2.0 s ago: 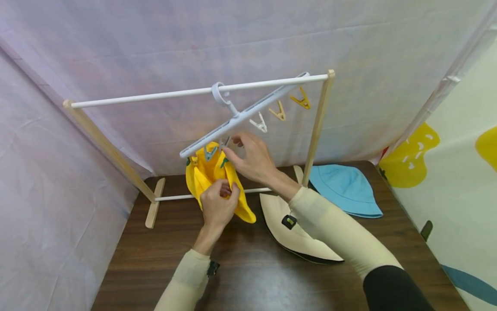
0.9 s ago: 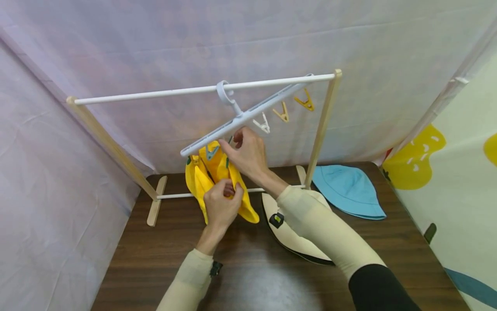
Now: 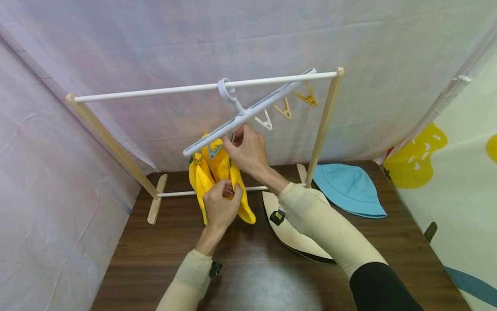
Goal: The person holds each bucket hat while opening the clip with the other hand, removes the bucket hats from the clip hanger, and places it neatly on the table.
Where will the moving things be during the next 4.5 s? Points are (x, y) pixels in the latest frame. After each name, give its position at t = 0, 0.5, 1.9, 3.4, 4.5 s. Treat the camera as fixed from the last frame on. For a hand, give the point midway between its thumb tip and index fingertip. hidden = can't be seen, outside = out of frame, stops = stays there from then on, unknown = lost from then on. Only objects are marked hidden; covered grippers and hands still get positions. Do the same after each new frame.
yellow bucket hat: (231, 177) (231, 179) (234, 210) (226, 223) (228, 217)
left hand: (244, 185) (241, 188) (237, 203) (230, 217) (238, 230)
right hand: (237, 139) (237, 139) (238, 140) (244, 139) (260, 120)

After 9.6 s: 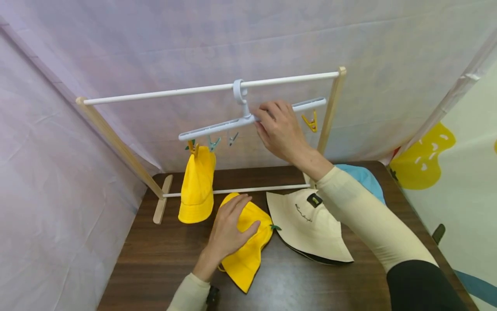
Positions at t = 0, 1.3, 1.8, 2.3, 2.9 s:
left hand: (262, 209) (215, 182) (208, 177) (207, 178) (205, 180)

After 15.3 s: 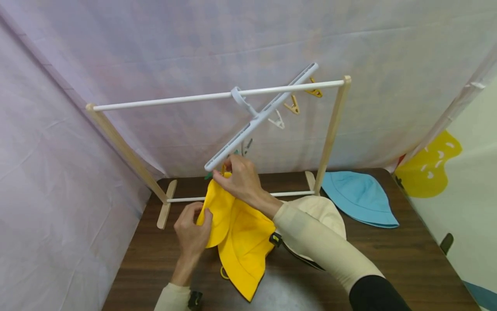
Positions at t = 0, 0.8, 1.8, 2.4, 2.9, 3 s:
yellow cap: (217, 210) (209, 208) (202, 208) (194, 210) (191, 213) (191, 214)
left hand: (214, 206) (204, 207) (196, 209) (188, 212) (185, 214) (185, 214)
right hand: (228, 170) (226, 168) (237, 158) (258, 145) (271, 126) (272, 125)

